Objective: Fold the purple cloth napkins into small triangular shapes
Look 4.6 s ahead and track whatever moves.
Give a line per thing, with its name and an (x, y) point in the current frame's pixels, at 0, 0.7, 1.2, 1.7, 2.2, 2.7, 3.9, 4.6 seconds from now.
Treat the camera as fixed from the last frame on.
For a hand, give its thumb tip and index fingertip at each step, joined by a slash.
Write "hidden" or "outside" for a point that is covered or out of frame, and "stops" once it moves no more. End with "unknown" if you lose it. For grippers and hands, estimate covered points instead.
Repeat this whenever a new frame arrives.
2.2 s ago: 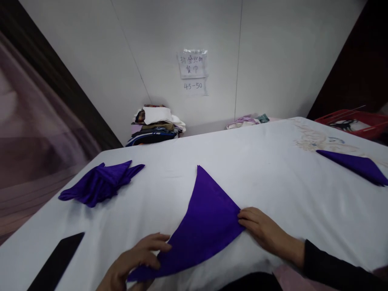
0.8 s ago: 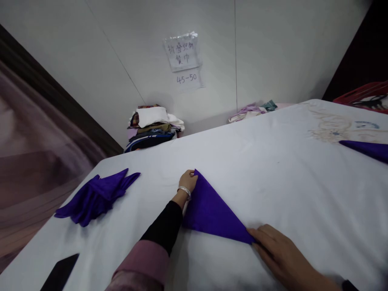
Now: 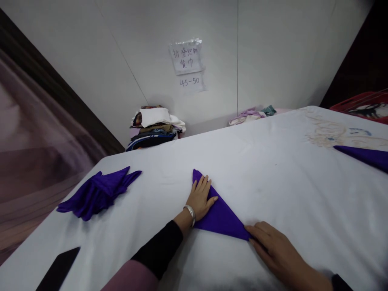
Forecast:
purple cloth napkin: (212, 212) (213, 214) (211, 211) (207, 207) (206, 204) (205, 206) (212, 212) (211, 211)
right hand: (253, 240)/(242, 229) (250, 247)/(238, 221) (221, 246)/(218, 212) (225, 246)/(219, 215) (226, 247)/(218, 215) (225, 247)/(218, 215) (188, 194)/(193, 178) (184, 178)/(188, 166)

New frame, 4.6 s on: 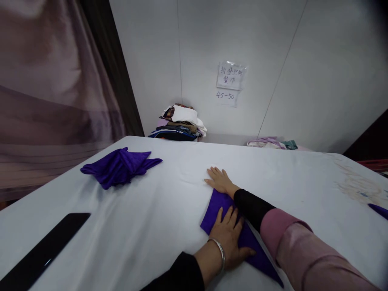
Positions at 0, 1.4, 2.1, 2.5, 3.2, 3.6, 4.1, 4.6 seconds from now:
left hand: (255, 248)/(245, 216) (250, 238)/(243, 214) unknown
right hand: (205, 180)/(208, 170) outside/(289, 285) (281, 287)/(280, 283) outside/(281, 286) outside (289, 290)/(285, 290) outside outside

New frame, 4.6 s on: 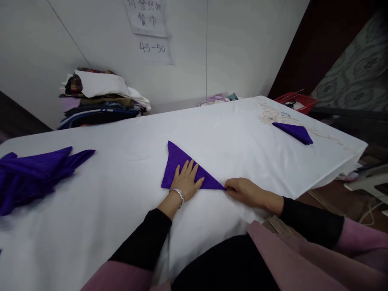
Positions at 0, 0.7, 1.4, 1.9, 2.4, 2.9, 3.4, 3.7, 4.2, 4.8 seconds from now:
right hand: (229, 192)/(227, 194) (230, 191)/(226, 190) (230, 189)/(225, 191) (226, 209)/(216, 187) (217, 205)/(207, 182) (204, 200)/(198, 177) (206, 191)/(195, 172) (170, 174)/(167, 159) (164, 160)/(163, 149) (159, 146)/(161, 139)

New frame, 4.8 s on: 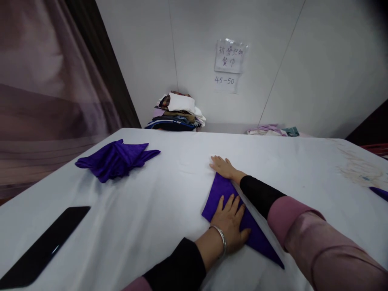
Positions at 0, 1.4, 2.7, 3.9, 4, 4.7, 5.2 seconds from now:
left hand: (255, 232)/(246, 204) (251, 229)/(249, 205) (249, 228)/(246, 204) (211, 187)/(203, 176) (215, 189)/(205, 176) (253, 225)/(245, 200) (256, 229)/(248, 201)
right hand: (210, 165)/(212, 157) (235, 242)/(233, 203) (235, 244)/(238, 207) (235, 246)/(236, 210) (235, 246)/(236, 210) (243, 256)/(242, 218) (227, 193)/(227, 172)

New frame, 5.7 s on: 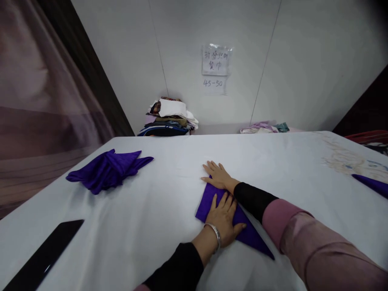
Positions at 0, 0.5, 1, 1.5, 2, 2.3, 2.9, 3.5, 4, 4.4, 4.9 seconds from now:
left hand: (247, 225)/(238, 198) (247, 224)/(239, 200) (248, 225)/(240, 199) (247, 225)/(239, 199) (244, 222)/(238, 199) (245, 221)/(237, 199) (239, 224)/(240, 204) (231, 217)/(236, 200) (229, 211)/(232, 196) (231, 199)/(229, 184) (222, 178)/(219, 169)
right hand: (203, 179)/(204, 165) (201, 170)/(202, 158) (200, 163)/(202, 154) (218, 162)/(216, 156) (245, 260)/(242, 219) (265, 281)/(259, 239) (228, 250)/(229, 212) (228, 252)/(229, 215) (229, 254)/(230, 217) (229, 254)/(228, 218) (229, 257)/(228, 218)

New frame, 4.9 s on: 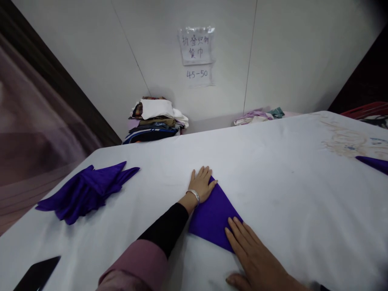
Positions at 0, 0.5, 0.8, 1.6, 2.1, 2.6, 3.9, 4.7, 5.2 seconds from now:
purple cloth napkin: (215, 218) (213, 218) (213, 217) (213, 216) (213, 213) (212, 213) (214, 214) (209, 234) (230, 275)
left hand: (216, 181)/(213, 171) (208, 171)/(208, 170) (205, 174)/(209, 173) (205, 175)/(207, 174) (204, 168)/(205, 167) (207, 173)/(204, 169) (210, 170)/(208, 163) (210, 208)/(212, 171) outside

